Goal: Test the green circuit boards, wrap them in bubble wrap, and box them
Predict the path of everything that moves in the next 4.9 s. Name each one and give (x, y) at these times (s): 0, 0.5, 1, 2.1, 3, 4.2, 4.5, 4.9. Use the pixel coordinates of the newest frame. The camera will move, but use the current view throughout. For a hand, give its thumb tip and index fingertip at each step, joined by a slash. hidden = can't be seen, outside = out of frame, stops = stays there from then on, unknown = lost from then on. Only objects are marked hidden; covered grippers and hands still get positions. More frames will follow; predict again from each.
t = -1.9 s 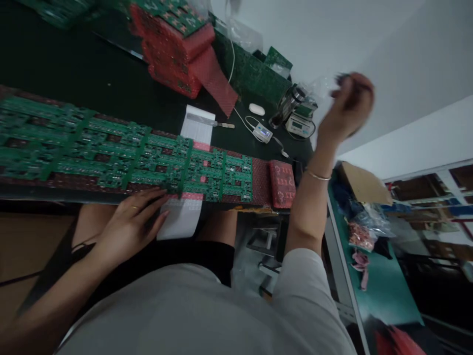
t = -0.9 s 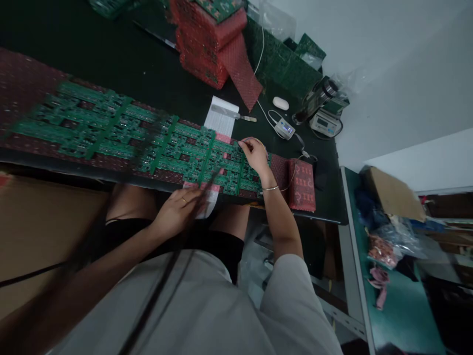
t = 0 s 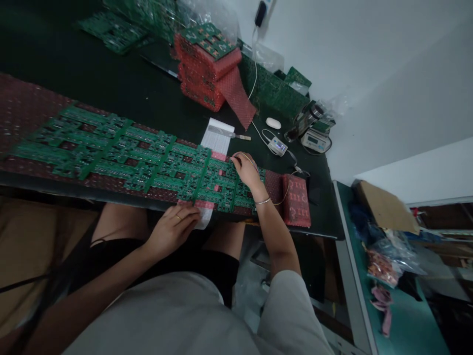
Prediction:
thin test cable with connector: (250, 157) (246, 156) (248, 156) (246, 188) (245, 187) (249, 184) (242, 170) (238, 169)
left hand: (194, 218)/(201, 219) (224, 171)/(225, 174) (227, 168)/(228, 169) (196, 198)/(204, 193) (202, 216)/(205, 220) (220, 212)/(226, 207) (215, 216)/(221, 209) (192, 216)/(200, 211)
right hand: (229, 157)/(230, 160) (231, 157)/(229, 159) (231, 157)/(228, 159) (222, 188)/(222, 189) (222, 187)/(223, 190) (227, 183)/(225, 186) (216, 180)/(211, 181) (212, 181)/(208, 183)

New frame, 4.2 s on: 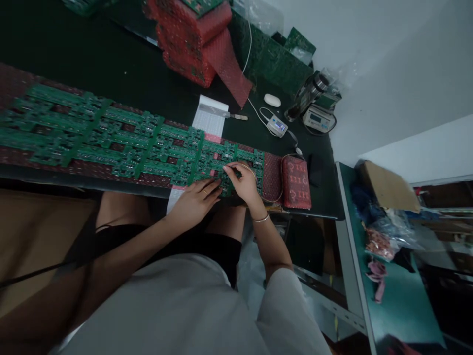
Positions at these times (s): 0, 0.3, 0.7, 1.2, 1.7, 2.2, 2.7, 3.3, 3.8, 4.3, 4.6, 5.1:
thin test cable with connector: (246, 167) (238, 152) (233, 151) (234, 152) (232, 151) (229, 150) (230, 151) (220, 119) (223, 133) (227, 142) (228, 143) (229, 146)
left hand: (216, 197)/(223, 192) (212, 201)/(218, 194) (187, 201)/(195, 196) (202, 202)/(205, 206) (189, 172)/(193, 175) (204, 153)/(206, 157) (202, 152)/(209, 149) (198, 175)/(203, 161) (165, 205)/(175, 193) (168, 208)/(169, 210) (166, 210)/(170, 214) (164, 205)/(169, 200)
right hand: (223, 166)/(221, 170) (210, 164)/(205, 165) (206, 164)/(202, 167) (207, 164)/(203, 167) (206, 164)/(208, 167) (206, 164)/(208, 168) (205, 164)/(208, 169) (194, 118)/(198, 123) (186, 125)/(191, 132) (188, 124)/(192, 127) stops

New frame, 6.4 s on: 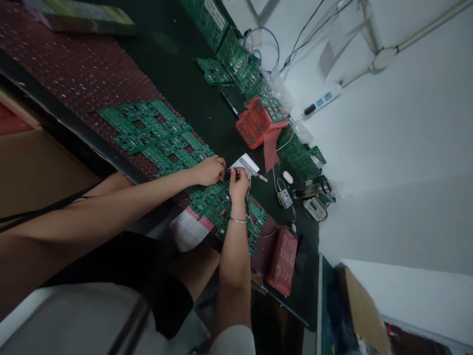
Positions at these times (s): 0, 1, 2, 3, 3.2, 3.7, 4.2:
thin test cable with connector: (248, 197) (238, 210) (235, 207) (235, 205) (235, 205) (238, 194) (230, 182)
left hand: (220, 176)/(220, 179) (203, 175)/(220, 174) (178, 221)/(182, 225) (198, 202)/(203, 203) (193, 210)/(200, 211) stops
right hand: (233, 167)/(231, 172) (209, 190)/(209, 193) (209, 190)/(210, 193) (209, 190)/(209, 192) (208, 190)/(209, 193) (211, 181)/(209, 183) (201, 178)/(200, 179)

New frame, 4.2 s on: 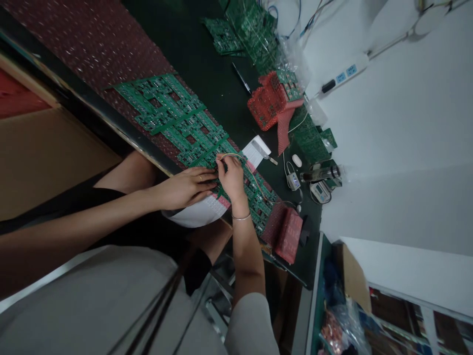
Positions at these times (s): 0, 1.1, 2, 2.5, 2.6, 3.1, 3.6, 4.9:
thin test cable with connector: (243, 163) (248, 164) (256, 170) (256, 171) (256, 165) hidden hidden (242, 144)
left hand: (209, 191)/(217, 189) (210, 168)/(208, 170) (219, 150)/(220, 148) (225, 169)/(223, 156) (225, 169)/(223, 157) (214, 176)/(215, 156) (213, 176)/(213, 156) (192, 186)/(198, 176)
right hand: (216, 158)/(214, 159) (221, 157)/(220, 160) (236, 156)/(234, 160) stops

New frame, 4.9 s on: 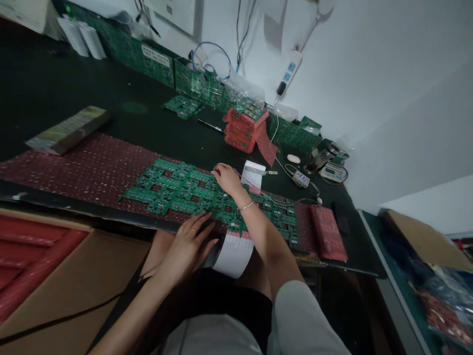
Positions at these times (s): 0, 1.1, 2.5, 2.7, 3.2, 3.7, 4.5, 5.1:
thin test cable with connector: (239, 175) (243, 181) (237, 195) stops
left hand: (216, 238)/(217, 226) (211, 195)/(211, 197) (187, 190)/(196, 182) (181, 206)/(188, 199) (190, 222)/(196, 217) (242, 246)/(245, 245) (197, 212)/(197, 215) (198, 213)/(201, 212)
right hand: (211, 171)/(213, 174) (212, 170)/(213, 172) (199, 196)/(204, 199) stops

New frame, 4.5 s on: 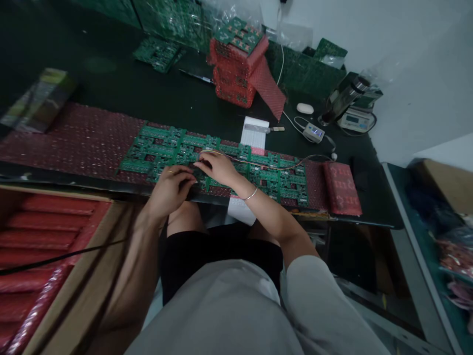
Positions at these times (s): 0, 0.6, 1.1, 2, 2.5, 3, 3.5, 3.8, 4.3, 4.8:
thin test cable with connector: (236, 160) (236, 159) (224, 147) (222, 146) (222, 145) (236, 141) (236, 140) (235, 141) (233, 140) (219, 131)
left hand: (193, 178)/(194, 181) (194, 179)/(199, 178) (201, 192)/(204, 185) (245, 208)/(246, 206) (247, 209)/(250, 210) (171, 145)/(173, 146) (182, 148)/(182, 149) (182, 149)/(180, 146) (194, 159)/(189, 150) (173, 171)/(164, 158)
right hand: (192, 163)/(197, 164) (192, 163)/(196, 164) (183, 156)/(183, 162) (182, 154)/(185, 156) (180, 154)/(185, 157) (202, 144)/(206, 148) (202, 146)/(205, 149) (202, 146)/(206, 149) (194, 137)/(198, 138) (166, 121)/(171, 126)

